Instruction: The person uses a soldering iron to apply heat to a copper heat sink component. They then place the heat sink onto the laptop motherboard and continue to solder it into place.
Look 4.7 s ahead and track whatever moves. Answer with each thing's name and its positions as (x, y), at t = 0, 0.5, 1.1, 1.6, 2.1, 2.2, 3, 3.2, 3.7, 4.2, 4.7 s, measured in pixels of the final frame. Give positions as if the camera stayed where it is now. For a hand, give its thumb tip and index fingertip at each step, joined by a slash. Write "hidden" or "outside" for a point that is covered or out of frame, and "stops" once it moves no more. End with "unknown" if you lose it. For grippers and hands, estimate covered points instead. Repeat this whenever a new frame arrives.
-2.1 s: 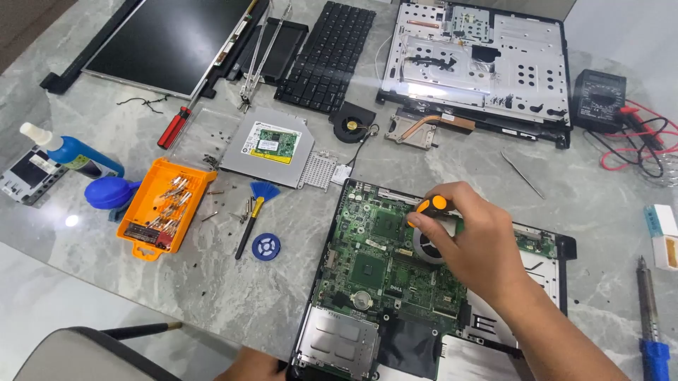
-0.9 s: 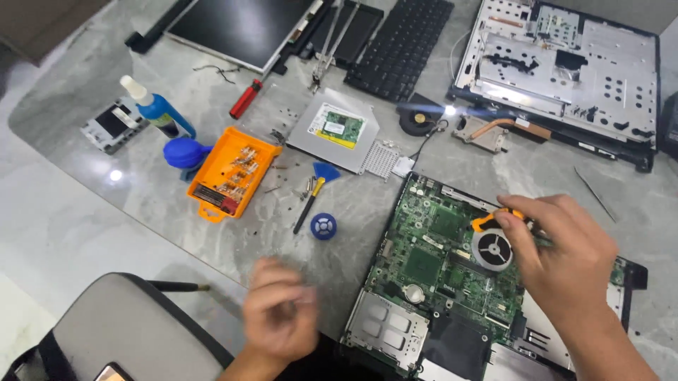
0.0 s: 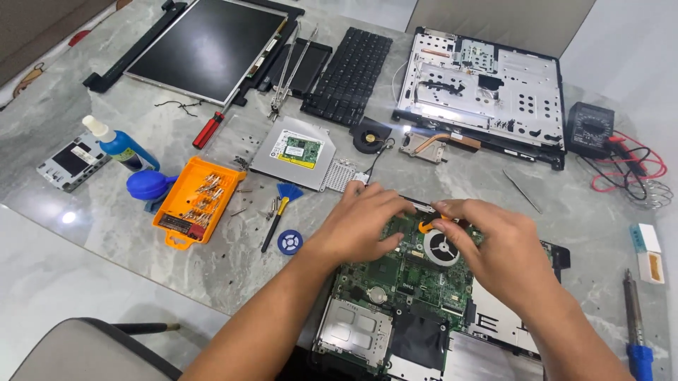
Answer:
orange and black screwdriver: (439, 220) (439, 216) (442, 212) (432, 210) (432, 208) (434, 207) (425, 219) (423, 222) (425, 220) (426, 219) (500, 199)
left hand: (398, 236)/(408, 215) (399, 237)/(411, 209) (400, 237)/(401, 229) (400, 237)/(401, 228) (400, 239)/(403, 225) (399, 241)/(403, 220) (398, 240)/(403, 214) (397, 241)/(403, 214) (397, 244)/(406, 215) (397, 241)/(409, 212) (374, 185)/(378, 167)
right hand: (440, 220)/(442, 213) (438, 215)/(446, 206) (433, 206)/(468, 210) (416, 203)/(453, 211) (413, 207)/(453, 211) (413, 209)/(451, 210) (412, 206)/(438, 215) (414, 210)/(437, 218) (423, 215)/(440, 215) (434, 220)/(440, 210) (503, 210)/(510, 195)

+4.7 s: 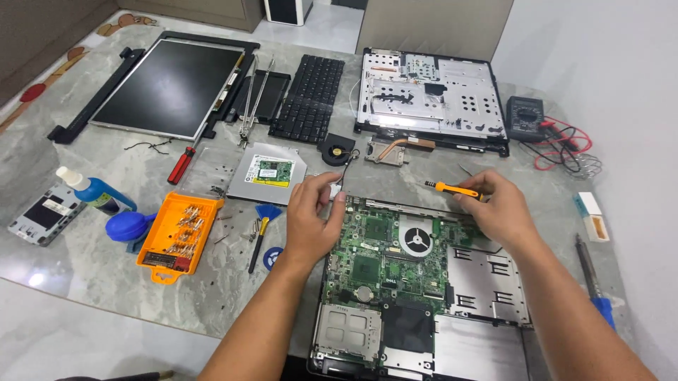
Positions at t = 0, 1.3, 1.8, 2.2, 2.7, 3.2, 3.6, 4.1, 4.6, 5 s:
orange and black screwdriver: (458, 190) (443, 188) stops
copper heat sink with metal plate: (394, 148) (394, 148) (383, 153) (392, 156) (422, 253) (445, 299) (482, 324) (503, 358) (494, 359) (481, 355)
left hand: (341, 194)/(341, 178) (283, 281)/(290, 272) (282, 279)/(287, 267) (277, 276)/(278, 261) (366, 277)/(359, 233) (441, 339)/(441, 282) outside/(432, 292) outside/(454, 315) outside/(449, 316) outside/(442, 311)
right hand: (459, 200)/(463, 185) (384, 171)/(382, 141) (380, 173)/(380, 142) (385, 180)/(384, 142) (446, 232)/(405, 244) (498, 327)/(486, 306) outside/(560, 355) outside/(579, 380) outside outside

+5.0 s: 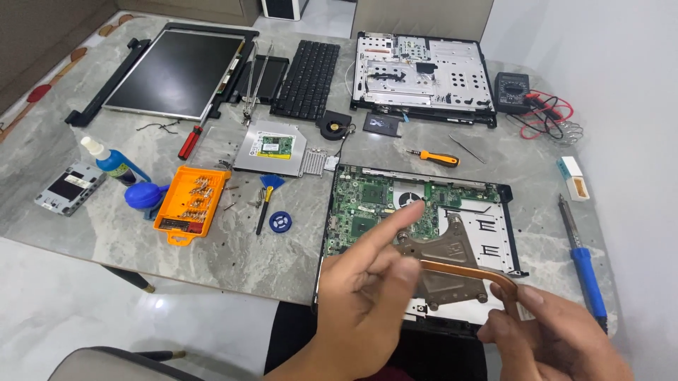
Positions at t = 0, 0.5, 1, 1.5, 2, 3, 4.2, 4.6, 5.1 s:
copper heat sink with metal plate: (461, 270) (428, 256) (422, 285) (441, 263) (440, 251) (572, 286) (436, 249) (409, 275) (412, 273)
laptop base with green motherboard: (417, 247) (417, 247) (417, 247) (417, 247) (417, 247) (422, 242) (437, 182) stops
left hand: (412, 258)/(418, 206) (414, 252)/(397, 203) (414, 291)/(399, 219) (413, 271)/(403, 252) (418, 269)/(402, 249) (367, 314)/(337, 235) (388, 249)/(372, 188) (383, 283)/(376, 240) (381, 288)/(375, 269)
right hand: (501, 309)/(521, 286) (493, 297)/(494, 283) (482, 336)/(484, 332) (489, 317)/(498, 308) (491, 297)/(491, 298) (548, 300)/(538, 290) (451, 270)/(458, 244) (420, 292)/(433, 273) (491, 270)/(499, 252)

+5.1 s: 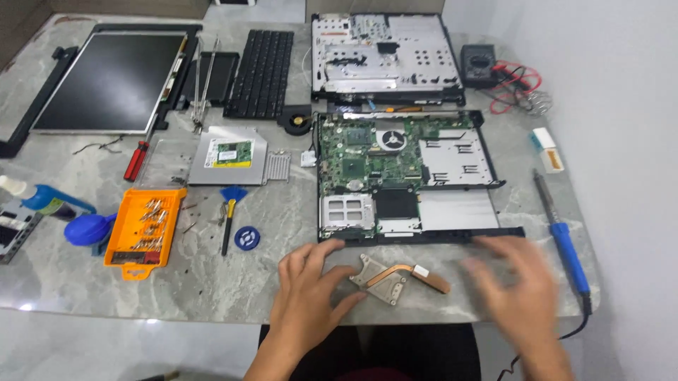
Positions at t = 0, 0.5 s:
copper heat sink with metal plate: (392, 276) (373, 283)
left hand: (362, 296)/(353, 277) (350, 306)/(337, 303)
right hand: (472, 262)/(479, 242) (556, 251)/(567, 228)

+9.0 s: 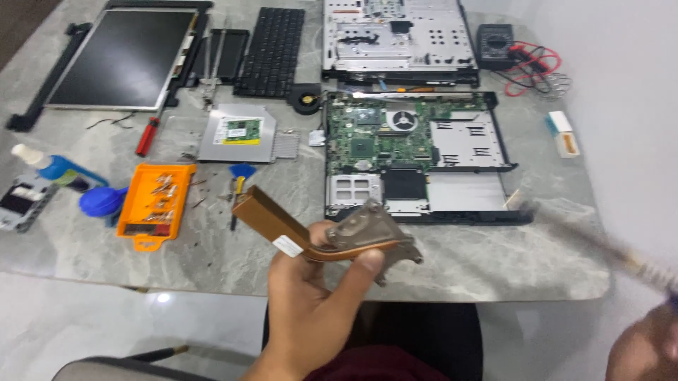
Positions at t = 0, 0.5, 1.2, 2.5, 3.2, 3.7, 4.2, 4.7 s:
copper heat sink with metal plate: (339, 246) (360, 223) (350, 225) (352, 225) stops
blue-handled soldering iron: hidden (639, 176) (622, 159) (562, 262) (504, 259) stops
left hand: (371, 249)/(374, 247) (373, 229)/(378, 227) (366, 233)/(368, 222) (366, 228)/(372, 228) (367, 231)/(373, 227) stops

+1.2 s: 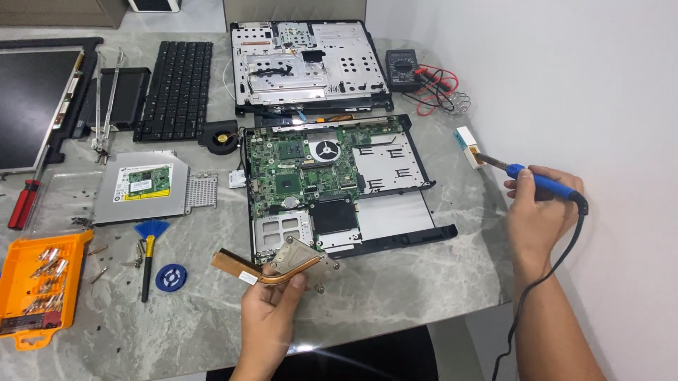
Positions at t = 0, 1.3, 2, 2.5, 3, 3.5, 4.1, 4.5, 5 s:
blue-handled soldering iron: (517, 173) (483, 278) (431, 288) (429, 289) (431, 290) (432, 291) (428, 292) (418, 307) (420, 308)
left hand: (299, 278)/(301, 263) (295, 277)/(303, 273) (297, 278)/(305, 271) (297, 279)/(306, 272) stops
right hand: (529, 171)/(529, 172) (516, 281)/(520, 285) (457, 286)/(464, 289) (454, 286)/(461, 289) (458, 289)/(464, 292) (459, 289)/(465, 294) (455, 290)/(461, 296) (441, 307)/(447, 310) (443, 308)/(448, 313)

